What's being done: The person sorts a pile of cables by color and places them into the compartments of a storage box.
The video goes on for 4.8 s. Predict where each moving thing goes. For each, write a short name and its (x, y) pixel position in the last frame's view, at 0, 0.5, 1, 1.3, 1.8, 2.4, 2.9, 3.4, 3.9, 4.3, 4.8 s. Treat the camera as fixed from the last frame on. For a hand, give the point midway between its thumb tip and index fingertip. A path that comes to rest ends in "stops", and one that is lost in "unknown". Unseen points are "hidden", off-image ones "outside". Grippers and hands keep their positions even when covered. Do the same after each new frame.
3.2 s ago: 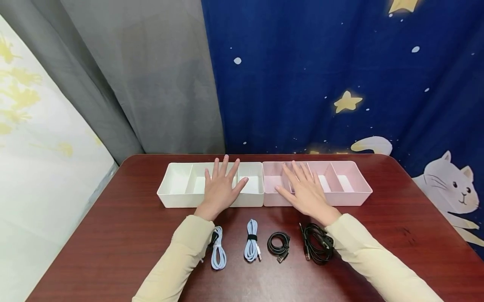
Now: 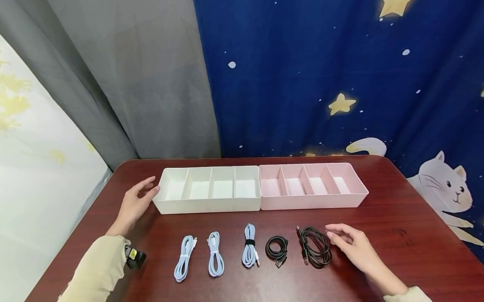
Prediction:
right hand: (324, 232) (325, 232) (325, 235) (324, 236) (318, 237) (316, 240) stops

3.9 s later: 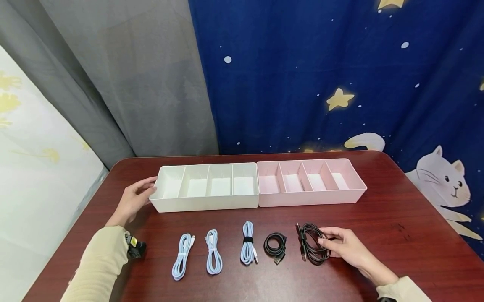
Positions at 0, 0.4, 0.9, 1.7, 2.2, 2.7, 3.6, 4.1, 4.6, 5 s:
large coiled black cable: (314, 244) (314, 244) (313, 244) (317, 244) (320, 240) (324, 229) (324, 206) (323, 189) (317, 181) (312, 178)
right hand: (314, 237) (314, 238) (314, 238) (317, 238) (321, 234) (324, 222) (324, 200) (322, 183) (320, 175) (314, 173)

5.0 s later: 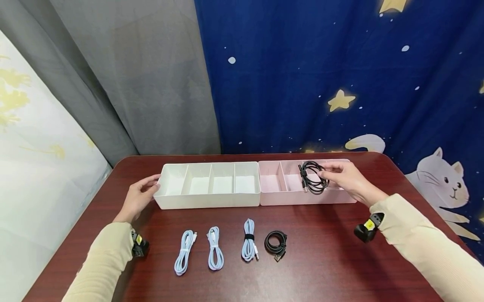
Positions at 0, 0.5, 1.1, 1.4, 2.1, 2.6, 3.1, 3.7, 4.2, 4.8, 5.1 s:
large coiled black cable: (313, 177) (306, 174) (302, 174) (300, 174) (296, 175) (293, 175) (292, 176) (291, 177) (290, 178) (296, 183) (296, 183)
right hand: (315, 172) (307, 168) (303, 166) (300, 167) (295, 167) (292, 168) stops

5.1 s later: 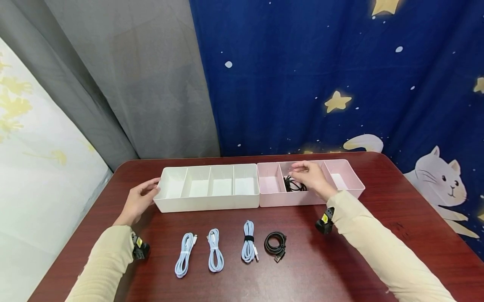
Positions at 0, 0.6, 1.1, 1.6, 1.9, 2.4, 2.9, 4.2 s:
right hand: (287, 171) (289, 174) (288, 183) (280, 204) (275, 216) (272, 228) (272, 234) (270, 235)

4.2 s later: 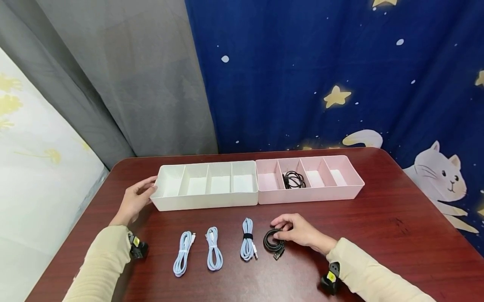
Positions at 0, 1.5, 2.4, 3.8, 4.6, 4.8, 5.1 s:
small coiled black cable: (274, 242) (276, 241) (278, 236) (285, 224) (288, 202) (286, 198) (283, 194)
right hand: (269, 233) (271, 232) (274, 228) (281, 216) (284, 194) (283, 191) (280, 186)

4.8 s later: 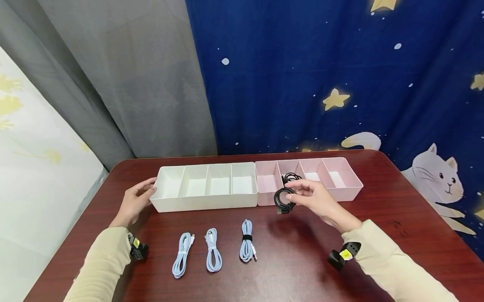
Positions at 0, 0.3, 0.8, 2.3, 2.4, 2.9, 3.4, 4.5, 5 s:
small coiled black cable: (285, 200) (282, 195) (276, 187) (268, 175) (268, 176) (266, 176) (265, 175) (263, 177) (262, 178)
right hand: (282, 192) (280, 187) (274, 179) (265, 168) (265, 168) (263, 170) (261, 169) (258, 171) (257, 173)

